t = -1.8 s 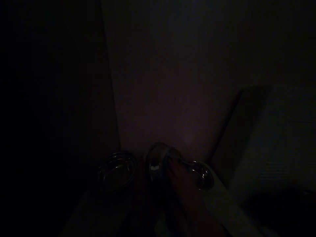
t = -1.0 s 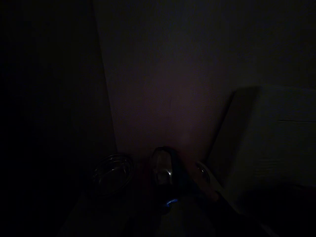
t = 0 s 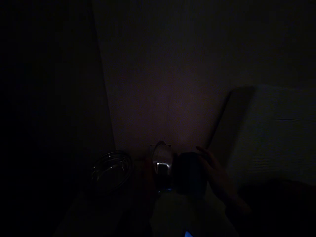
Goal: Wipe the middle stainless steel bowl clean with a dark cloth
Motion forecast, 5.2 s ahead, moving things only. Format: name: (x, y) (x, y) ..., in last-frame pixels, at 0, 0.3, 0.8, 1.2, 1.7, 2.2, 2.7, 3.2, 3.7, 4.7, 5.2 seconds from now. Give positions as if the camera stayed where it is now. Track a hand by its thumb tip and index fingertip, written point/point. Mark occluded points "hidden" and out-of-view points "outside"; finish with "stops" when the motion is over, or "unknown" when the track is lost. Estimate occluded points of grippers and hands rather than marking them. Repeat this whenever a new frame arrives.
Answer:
round stainless steel bowl: hidden (169, 165) (168, 171) (167, 170) (176, 167) (164, 190) (152, 204) (158, 213) (160, 210) (158, 205) (159, 209)
dark cloth: (190, 174) (188, 171) (199, 172) (192, 173) (198, 172) (186, 183) (169, 194) (163, 207) (153, 214) (150, 213) (149, 221)
right hand: (198, 155)/(197, 147) (190, 164)/(187, 156) (200, 167)/(199, 156) (197, 174)/(190, 162) (199, 169)/(197, 160) (184, 183)/(180, 173) (179, 200)/(171, 183) (170, 204)/(161, 195) (153, 229)/(148, 231) (147, 218)/(141, 222) (152, 231)/(143, 234)

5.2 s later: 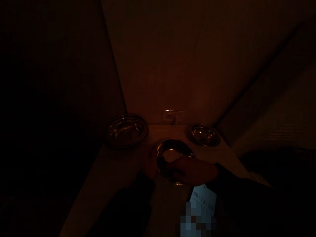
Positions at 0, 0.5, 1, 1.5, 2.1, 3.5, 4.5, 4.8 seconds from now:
round stainless steel bowl: (176, 161) (177, 161) (176, 161) (176, 162) (173, 160) (175, 154) (174, 152) (174, 151)
dark cloth: (167, 167) (168, 173) hidden hidden (170, 174) (175, 163) (167, 161) (167, 160)
left hand: (155, 146)/(160, 147) (156, 146)/(161, 146) (155, 146)/(161, 145) (155, 146)/(161, 145) (153, 144)/(158, 145) (156, 147)/(159, 140) (154, 145)/(157, 138) (153, 143)/(154, 137)
right hand: (172, 174)/(163, 176) (173, 185)/(166, 180) unknown

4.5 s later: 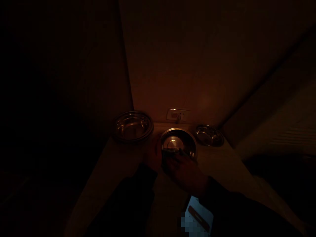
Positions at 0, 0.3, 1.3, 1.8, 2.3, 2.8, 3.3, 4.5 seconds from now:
dark cloth: (171, 157) (171, 156) (177, 154) (175, 153) (171, 151) (170, 151) (170, 151) (171, 138)
right hand: (171, 168)/(165, 162) (165, 166)/(162, 158) (176, 166)/(170, 160) (173, 165)/(168, 158) (166, 163)/(164, 157) (165, 163)/(164, 157) (166, 163)/(164, 156) (168, 146)/(164, 137)

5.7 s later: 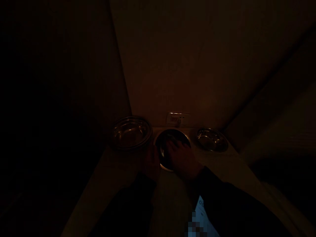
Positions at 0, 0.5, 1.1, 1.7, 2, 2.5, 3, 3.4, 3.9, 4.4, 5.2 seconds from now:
dark cloth: (171, 144) (168, 155) (162, 145) (163, 150) (167, 162) (165, 159) (170, 171) (169, 171) (165, 172) (167, 170) (163, 172)
left hand: (156, 145)/(155, 138) (155, 146)/(155, 139) (154, 145)/(154, 138) (155, 145)/(157, 139) (155, 146)/(157, 141) (156, 148)/(159, 142) (157, 147)/(160, 142) (154, 146)/(156, 139) (153, 147)/(156, 142) (154, 145)/(157, 140) (152, 145)/(155, 139)
right hand: (170, 153)/(165, 143) (172, 166)/(163, 162) (160, 154)/(156, 149) (162, 156)/(158, 150) (167, 173)/(165, 171) (164, 177)/(156, 165) (167, 181)/(161, 168) (169, 178)/(162, 167) (160, 176)/(156, 163) (164, 177)/(157, 164) (160, 173)/(158, 168)

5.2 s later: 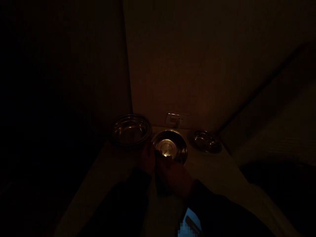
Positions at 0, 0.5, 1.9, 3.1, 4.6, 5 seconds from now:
dark cloth: (160, 169) (167, 162) (170, 162) (165, 163) (164, 166) (171, 162)
right hand: (157, 169)/(155, 164) (165, 173)/(158, 163) (167, 174)/(160, 166) (160, 169)/(157, 160) (159, 170)/(156, 159) (170, 175)/(164, 166)

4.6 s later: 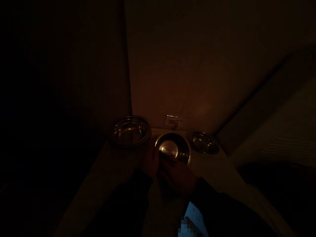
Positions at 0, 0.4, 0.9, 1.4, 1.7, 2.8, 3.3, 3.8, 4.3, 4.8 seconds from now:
dark cloth: (164, 168) (171, 164) (169, 170) (171, 162) (164, 171) (168, 162) (167, 166) (172, 161) (167, 167) (166, 169)
right hand: (159, 172)/(156, 161) (170, 177)/(164, 167) (164, 169)/(160, 163) (172, 175)/(167, 169) (159, 170)/(154, 158) (165, 175)/(159, 165) (161, 167)/(158, 159) (174, 172)/(168, 167) (163, 171)/(159, 162) (161, 174)/(156, 165)

